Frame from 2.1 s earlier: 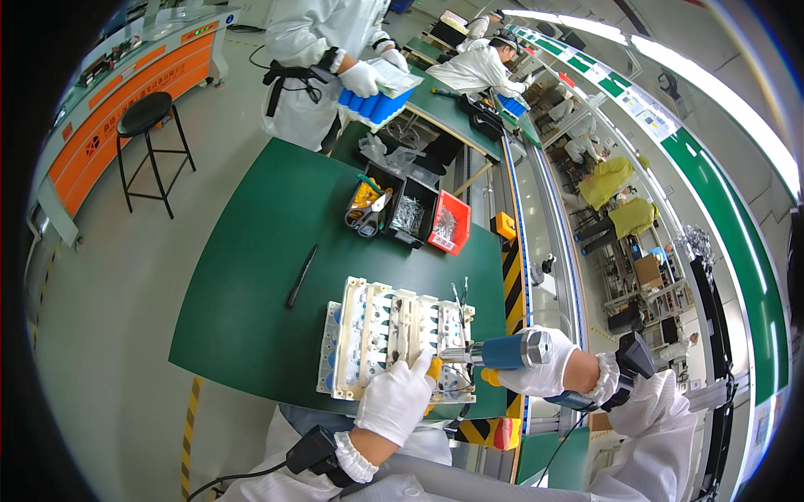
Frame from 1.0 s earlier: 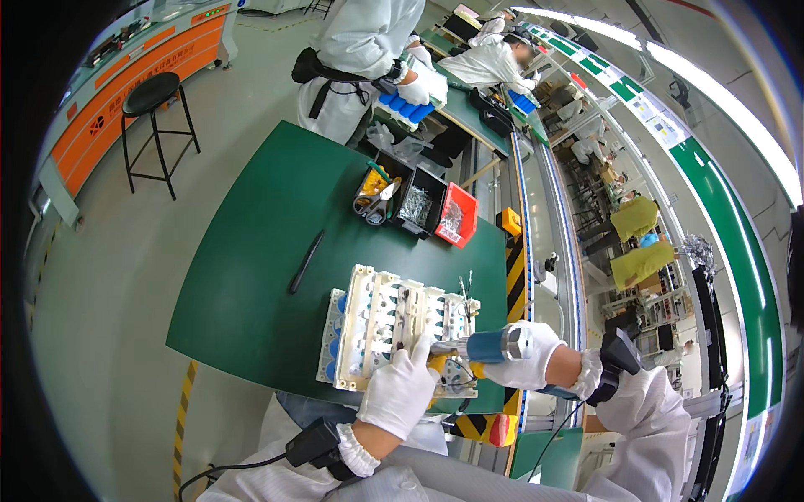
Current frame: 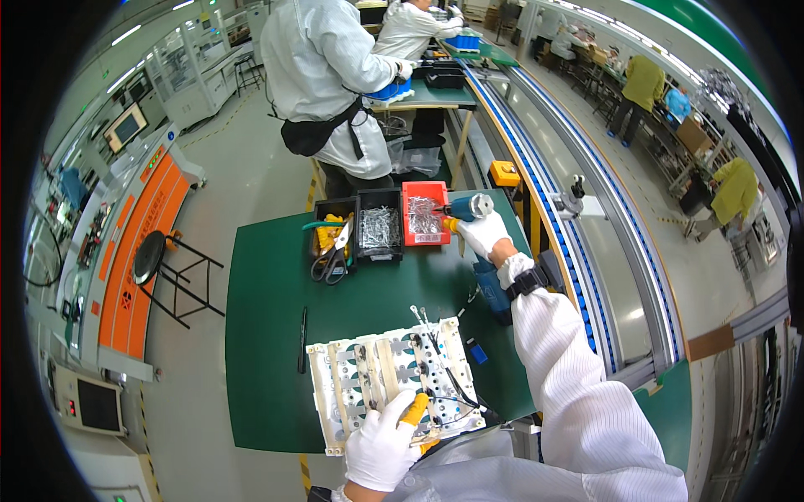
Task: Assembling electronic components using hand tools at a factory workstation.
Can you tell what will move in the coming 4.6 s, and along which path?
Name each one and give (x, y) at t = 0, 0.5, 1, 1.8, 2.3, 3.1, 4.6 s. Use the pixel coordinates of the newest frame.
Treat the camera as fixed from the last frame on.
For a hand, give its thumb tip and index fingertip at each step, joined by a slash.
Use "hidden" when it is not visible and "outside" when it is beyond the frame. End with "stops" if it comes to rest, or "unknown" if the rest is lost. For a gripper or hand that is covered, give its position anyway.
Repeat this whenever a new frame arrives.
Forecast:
blue rivet gun: (480, 233) (510, 269) (553, 319) stops
black wire harness with metal terminals: (465, 394) (465, 394) (484, 407) (462, 409) (472, 398) (479, 402) (484, 400)
left hand: (421, 438)/(414, 412) (416, 441)/(413, 416) (414, 364)/(423, 347) (378, 421)/(381, 414) (356, 411)/(358, 398) (359, 427)/(358, 419) (366, 424)/(375, 440)
right hand: (458, 221)/(462, 220) (476, 253)/(478, 245) (533, 303)/(533, 286) (492, 366)/(495, 355) (407, 425)/(398, 413) (405, 424)/(397, 418) (405, 419)/(400, 407)

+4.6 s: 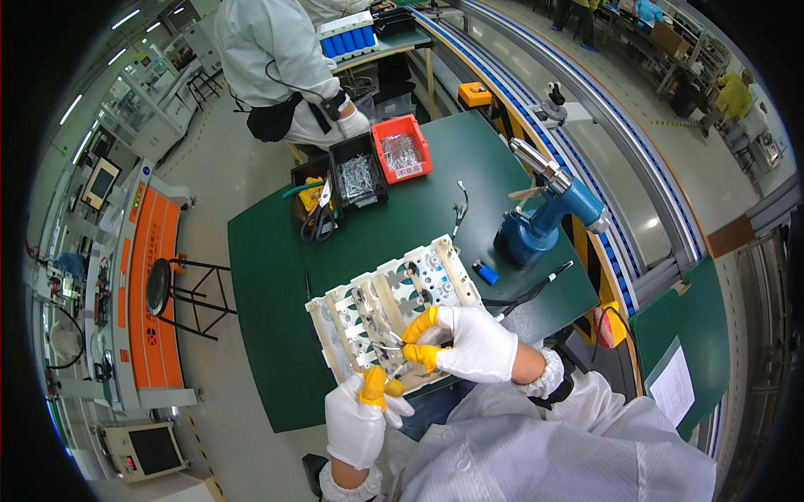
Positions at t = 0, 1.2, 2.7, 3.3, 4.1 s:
black wire harness with metal terminals: (498, 318) (489, 319) (463, 334) (451, 336) (455, 339)
left hand: (375, 368)/(392, 386) (388, 357)/(386, 344) (395, 382)/(395, 369) (393, 381)/(397, 374) (371, 376)/(381, 376)
right hand: (415, 355)/(409, 343) (421, 373)/(409, 367) (407, 368)/(400, 361) (403, 371)/(402, 363) (419, 369)/(410, 358)

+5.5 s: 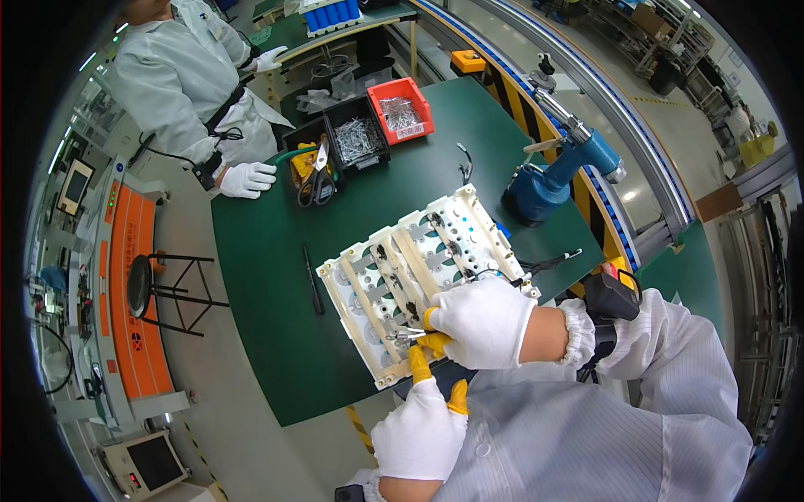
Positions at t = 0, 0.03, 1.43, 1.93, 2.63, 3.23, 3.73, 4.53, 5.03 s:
silver blind rivet: hidden hidden hidden hidden hidden (389, 352) (398, 348) (423, 335) (423, 335)
left hand: (459, 394)/(408, 359) (459, 393)/(408, 360) (451, 392)/(418, 382) (342, 148)/(338, 146) (347, 134)/(345, 131) (372, 359)/(360, 355) (390, 357)/(374, 348) (432, 359)/(405, 342) (449, 352)/(414, 347)
right hand: (446, 338)/(444, 328) (447, 339)/(444, 329) (428, 345)/(431, 329) (422, 345)/(423, 338) (417, 354)/(421, 350) (418, 345)/(428, 331) (421, 342)/(427, 329) (554, 208)/(563, 203) (525, 190)/(510, 187)

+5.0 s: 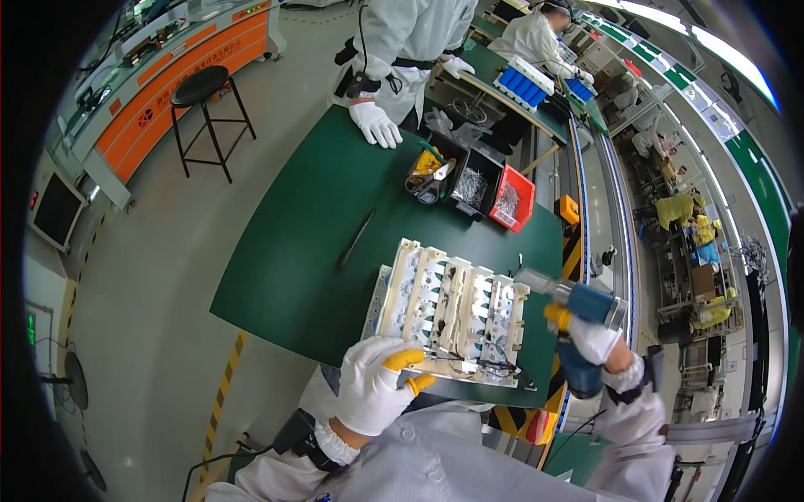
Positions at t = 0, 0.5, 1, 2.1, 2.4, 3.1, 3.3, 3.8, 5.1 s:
blue rivet gun: (585, 326) (523, 363) (519, 364) (487, 325) (480, 328) (569, 258) (559, 244) (552, 236) (578, 287)
black wire harness with metal terminals: (487, 369) hidden hidden hidden hidden (481, 366) (486, 366) (484, 366) (470, 355)
left hand: (425, 378)/(416, 353) (422, 376)/(412, 346) (428, 375)/(418, 347) (454, 394)/(428, 384) (449, 393)/(423, 377) (402, 356)/(396, 349) (408, 358)/(407, 350) (404, 357)/(409, 351) (399, 321)/(395, 319)
right hand: (556, 316)/(547, 307) (489, 391)/(502, 377) (489, 387)/(498, 380) (474, 355)/(471, 341) (458, 360)/(465, 339) (552, 231)/(546, 238) (542, 223)/(540, 224) (532, 216)/(530, 220) (452, 349)/(445, 345)

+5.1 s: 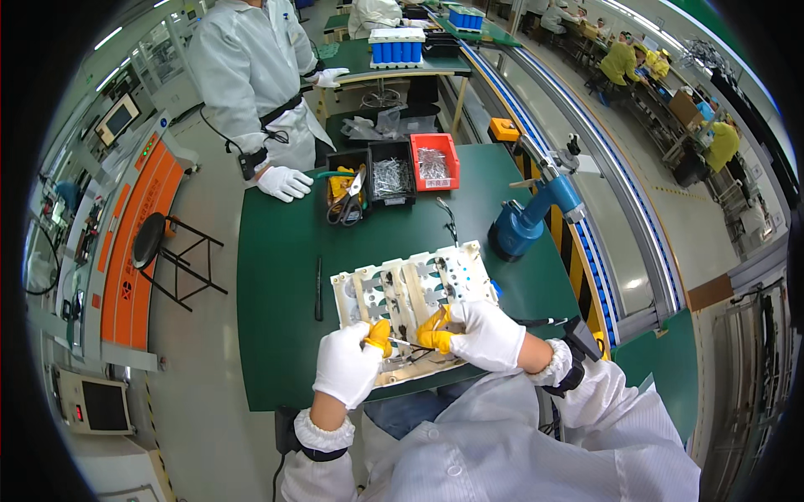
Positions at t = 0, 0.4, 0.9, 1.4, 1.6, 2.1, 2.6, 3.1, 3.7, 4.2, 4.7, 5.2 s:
black wire harness with metal terminals: (455, 336) (493, 320) (503, 317) (504, 318) (504, 318) (504, 321) (432, 351) (442, 348) (409, 354) (402, 358) (450, 350) (494, 341)
left hand: (375, 341)/(374, 340) (376, 345)/(370, 342) (375, 348)/(379, 343) (368, 346)/(372, 346) (360, 334)/(355, 315) (374, 338)/(378, 327) (365, 331)/(327, 303) (379, 332)/(346, 303) (376, 332)/(342, 306) stops
right hand: (428, 342)/(422, 341) (415, 345)/(407, 334) (409, 347)/(409, 336) (427, 345)/(421, 329) (425, 345)/(422, 334) (415, 344)/(417, 332) (413, 335)/(408, 324) (411, 332)/(405, 319) (408, 333)/(409, 322) (404, 348)/(406, 335) (405, 353)/(406, 333) (404, 355)/(407, 339)

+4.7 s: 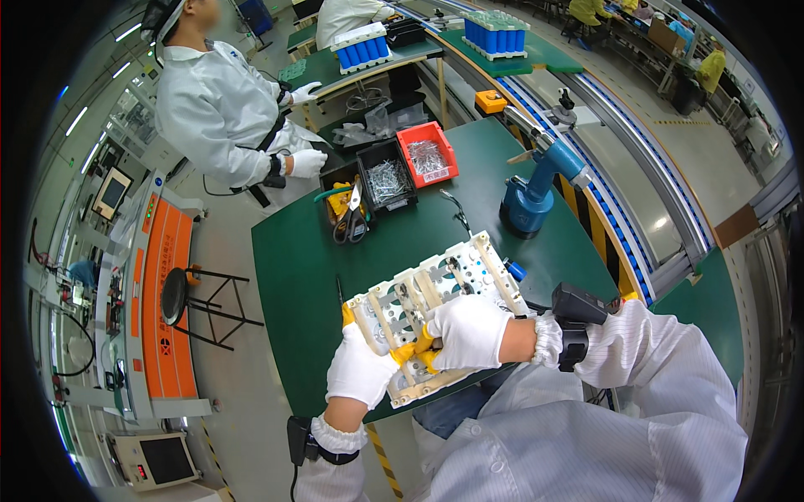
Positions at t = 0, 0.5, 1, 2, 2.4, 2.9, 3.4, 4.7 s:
black wire harness with metal terminals: (482, 350) (528, 330) (568, 310) (548, 313) (544, 311) (539, 313) (528, 308) (466, 346)
silver blind rivet: hidden hidden hidden hidden hidden (371, 187) (399, 363) (418, 354)
left hand: (403, 348)/(366, 331) (405, 350)/(366, 330) (383, 190)/(381, 189) (380, 167)/(371, 163) (376, 176)/(375, 172) (367, 186)/(360, 181) (391, 374)/(381, 354) (449, 384)/(405, 360)
right hand: (436, 363)/(434, 343) (436, 365)/(437, 348) (433, 363)/(436, 354) (429, 371)/(432, 358) (432, 368)/(434, 357) (431, 366)/(437, 354) (430, 361)/(438, 344) (468, 306)/(472, 283)

